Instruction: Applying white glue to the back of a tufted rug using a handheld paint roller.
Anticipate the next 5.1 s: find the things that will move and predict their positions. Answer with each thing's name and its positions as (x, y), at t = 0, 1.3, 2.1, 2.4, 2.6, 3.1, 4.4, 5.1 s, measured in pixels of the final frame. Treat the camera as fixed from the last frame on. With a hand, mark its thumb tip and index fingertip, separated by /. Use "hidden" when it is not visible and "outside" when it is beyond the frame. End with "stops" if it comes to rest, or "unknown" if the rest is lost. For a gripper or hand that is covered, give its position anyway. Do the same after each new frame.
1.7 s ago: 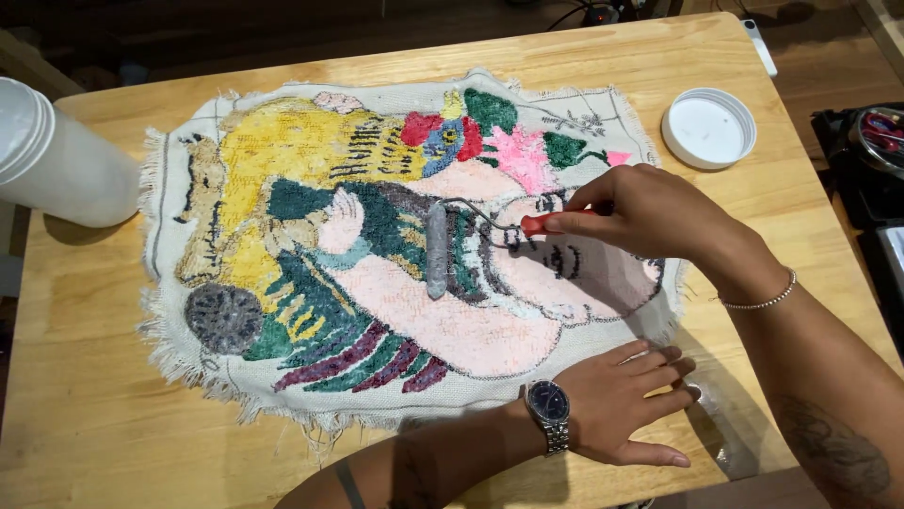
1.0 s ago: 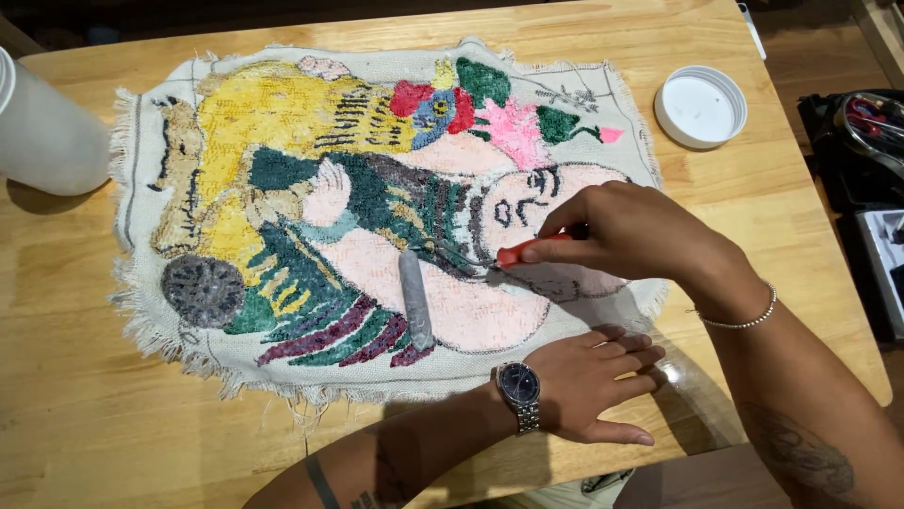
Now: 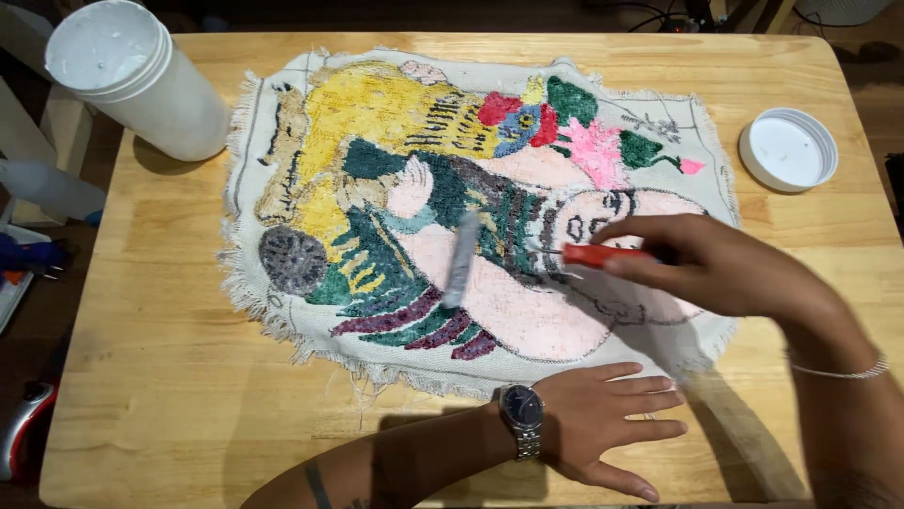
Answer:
small paint roller with red handle: (568, 254) (578, 182) (537, 139) (612, 159) (519, 140) (612, 89) (586, 174) (575, 161)
white plastic glue jar: (144, 82) (144, 82) (144, 82) (144, 82) (144, 82) (144, 82) (473, 93) (527, 112)
left hand: (644, 500)/(676, 427) (408, 282)/(408, 264) (255, 155)/(266, 190) (257, 150)/(287, 169) (264, 154)/(293, 170) (266, 205)/(284, 228) (459, 168)/(456, 20) (524, 170)/(499, 51)
right hand: (606, 268)/(594, 238) (624, 201)/(608, 175) (575, 150)/(563, 134) (652, 165)/(639, 154) (562, 144)/(544, 131) (650, 95)/(645, 89) (635, 240)/(640, 178) (631, 253)/(601, 166)

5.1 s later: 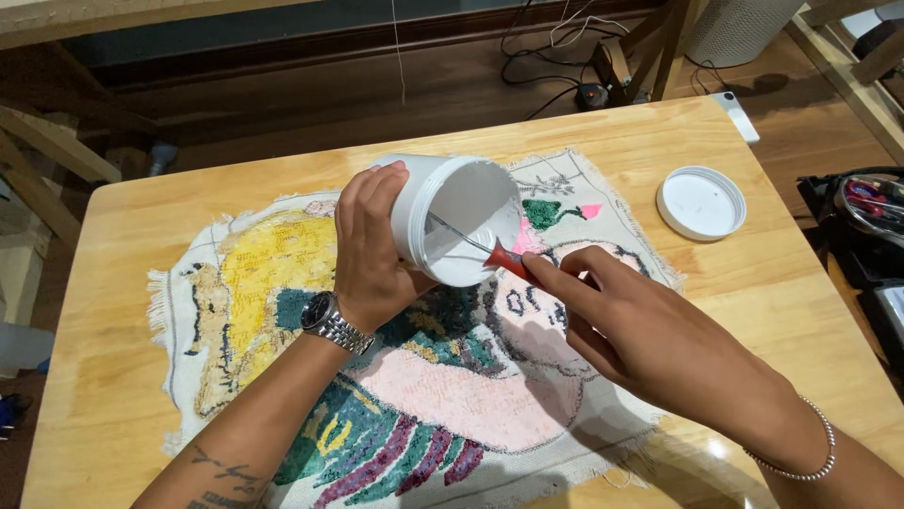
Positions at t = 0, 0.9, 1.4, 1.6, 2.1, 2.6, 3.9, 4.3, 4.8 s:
small paint roller with red handle: (497, 256) (630, 230) (738, 245) (733, 267) (725, 272) (710, 256) (679, 243) (678, 247) (697, 243)
white plastic glue jar: (445, 216) (490, 165) (525, 95) (578, 80) (654, 98) (664, 99) stops
left hand: (459, 261)/(403, 174) (501, 233)/(441, 128) (544, 144)/(490, 63) (588, 124)/(550, 51) (655, 143)/(630, 64) (576, 201)/(555, 118) (579, 194)/(555, 116) stops
right hand: (569, 334)/(521, 257) (689, 307)/(667, 258) (803, 322)/(763, 270) (792, 345)/(761, 297) (762, 330)/(748, 297) (736, 313)/(742, 276) (713, 298)/(716, 259) (710, 303)/(714, 263) (730, 297)/(736, 256)

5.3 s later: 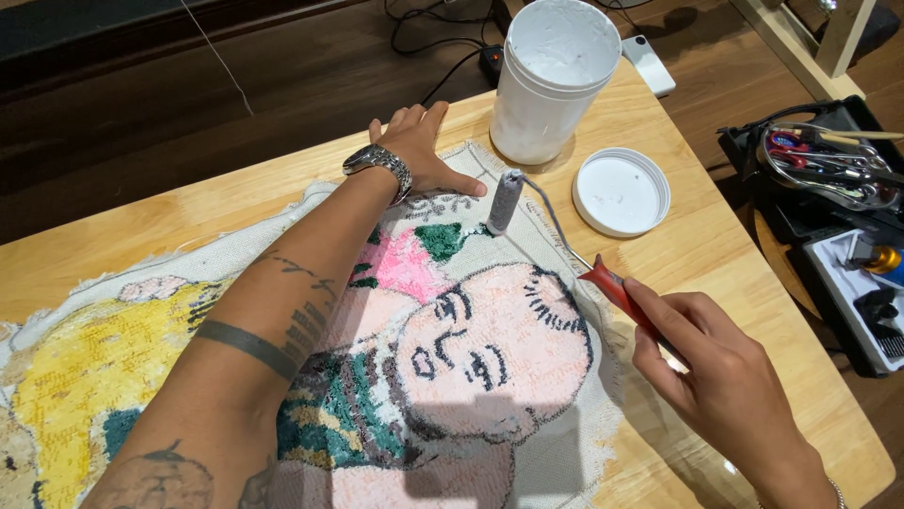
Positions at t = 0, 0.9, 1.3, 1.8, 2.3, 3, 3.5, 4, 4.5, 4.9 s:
small paint roller with red handle: (595, 271) (622, 256) (624, 262) (560, 277) (551, 294) (561, 279) (552, 282) (518, 279) (526, 277) (506, 276)
left hand: (482, 203)/(444, 105) (483, 203)/(444, 106) (482, 202)/(444, 104) (477, 200)/(444, 102) (483, 199)/(444, 101) (446, 200)/(434, 114) (453, 199)/(434, 115) stops
right hand: (639, 335)/(634, 279) (659, 322)/(659, 269) (667, 329)/(668, 279) (604, 332)/(596, 289) (603, 360)/(589, 307) (609, 346)/(594, 291) (600, 349)/(583, 298) (566, 342)/(549, 287) (572, 342)/(557, 286) (551, 345)/(540, 289)

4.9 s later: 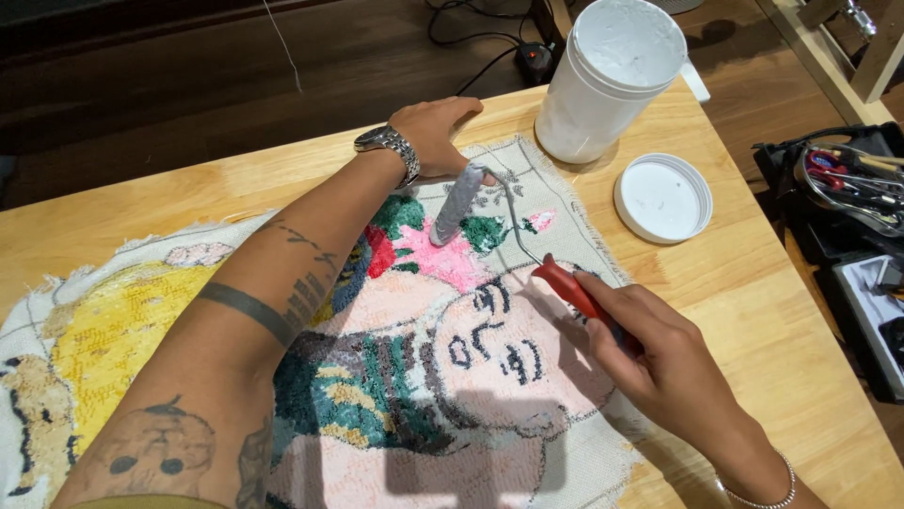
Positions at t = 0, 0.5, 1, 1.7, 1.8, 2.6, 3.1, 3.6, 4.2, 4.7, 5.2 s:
small paint roller with red handle: (545, 267) (564, 266) (541, 262) (578, 282) (568, 287) (588, 280) (578, 271) (526, 263) (532, 265) (579, 273) (519, 271)
left hand: (491, 189)/(478, 109) (491, 190)/(477, 105) (491, 184)/(477, 106) (495, 190)/(476, 107) (494, 190)/(476, 106) (495, 188)/(477, 104) (493, 187)/(477, 104) (492, 186)/(475, 104) (493, 187)/(476, 104) (493, 186)/(476, 102) (470, 184)/(473, 115)
right hand: (586, 336)/(578, 282) (619, 318)/(598, 277) (594, 316)/(570, 274) (643, 336)/(619, 301) (631, 337)/(606, 299) (653, 333)/(629, 297) (653, 316)/(622, 280) (584, 306)/(553, 274) (586, 310)/(561, 276) (645, 319)/(619, 285) (578, 319)/(552, 283)

